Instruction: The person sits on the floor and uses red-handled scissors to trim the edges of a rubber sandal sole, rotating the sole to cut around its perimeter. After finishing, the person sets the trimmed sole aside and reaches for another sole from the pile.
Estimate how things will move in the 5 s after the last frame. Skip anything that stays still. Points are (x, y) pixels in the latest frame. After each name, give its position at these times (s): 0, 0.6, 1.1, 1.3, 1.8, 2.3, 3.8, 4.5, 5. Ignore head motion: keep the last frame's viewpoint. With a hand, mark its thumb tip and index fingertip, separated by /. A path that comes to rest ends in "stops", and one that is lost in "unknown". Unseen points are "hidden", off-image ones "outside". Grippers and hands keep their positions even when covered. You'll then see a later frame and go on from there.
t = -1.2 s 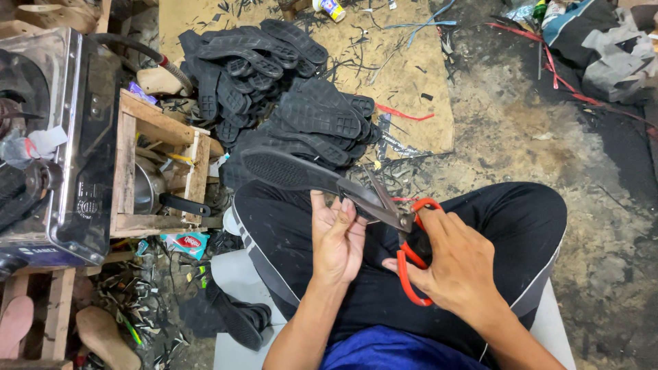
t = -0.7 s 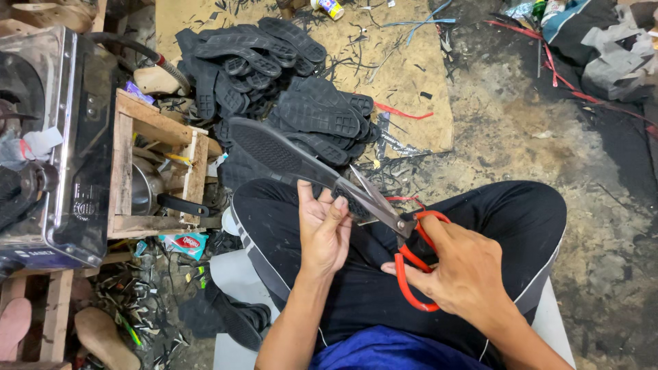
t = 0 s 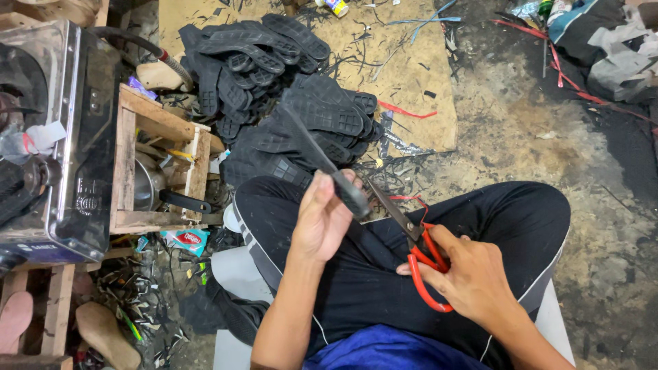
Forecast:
red-handled scissors: (414, 236) (412, 230) (408, 235) (408, 241) (411, 245) (441, 226) (442, 253) (449, 231) (462, 211)
black rubber sandal sole: (324, 161) (338, 173) (344, 179) (347, 178) (345, 179) (338, 270) (389, 243) (397, 227) (351, 181)
left hand: (324, 182)/(334, 168) (329, 176)/(347, 172) (338, 180)/(359, 175) (338, 179)/(359, 172) (332, 177)/(351, 173) (376, 232)/(358, 219) (356, 223)/(351, 167) (365, 205)/(384, 192) (334, 172)/(320, 151)
right hand: (402, 269)/(427, 236) (393, 262)/(427, 225) (389, 267)/(423, 235) (393, 274)/(422, 253) (397, 280)/(422, 250) (429, 247)/(433, 243) (412, 271)/(425, 252) (417, 251)/(432, 231) (436, 229)/(434, 224)

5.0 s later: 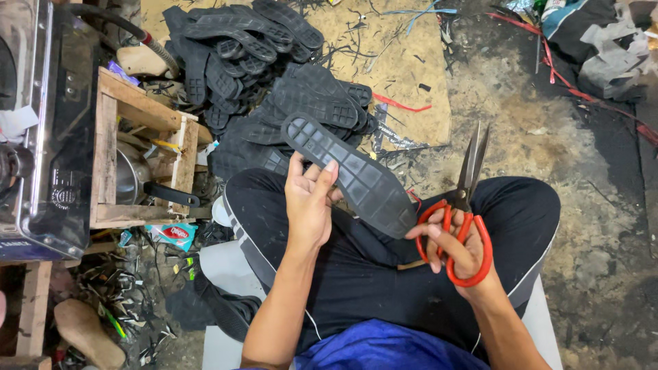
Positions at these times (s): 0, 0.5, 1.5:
red-handled scissors: (462, 206) (448, 198) (461, 185)
black rubber sandal sole: (350, 175) (260, 215) hidden
left hand: (332, 165)/(318, 143) (240, 218)/(237, 199) (336, 76)/(325, 81)
right hand: (435, 224)/(433, 219) (425, 213)/(422, 217) (433, 186)/(437, 189)

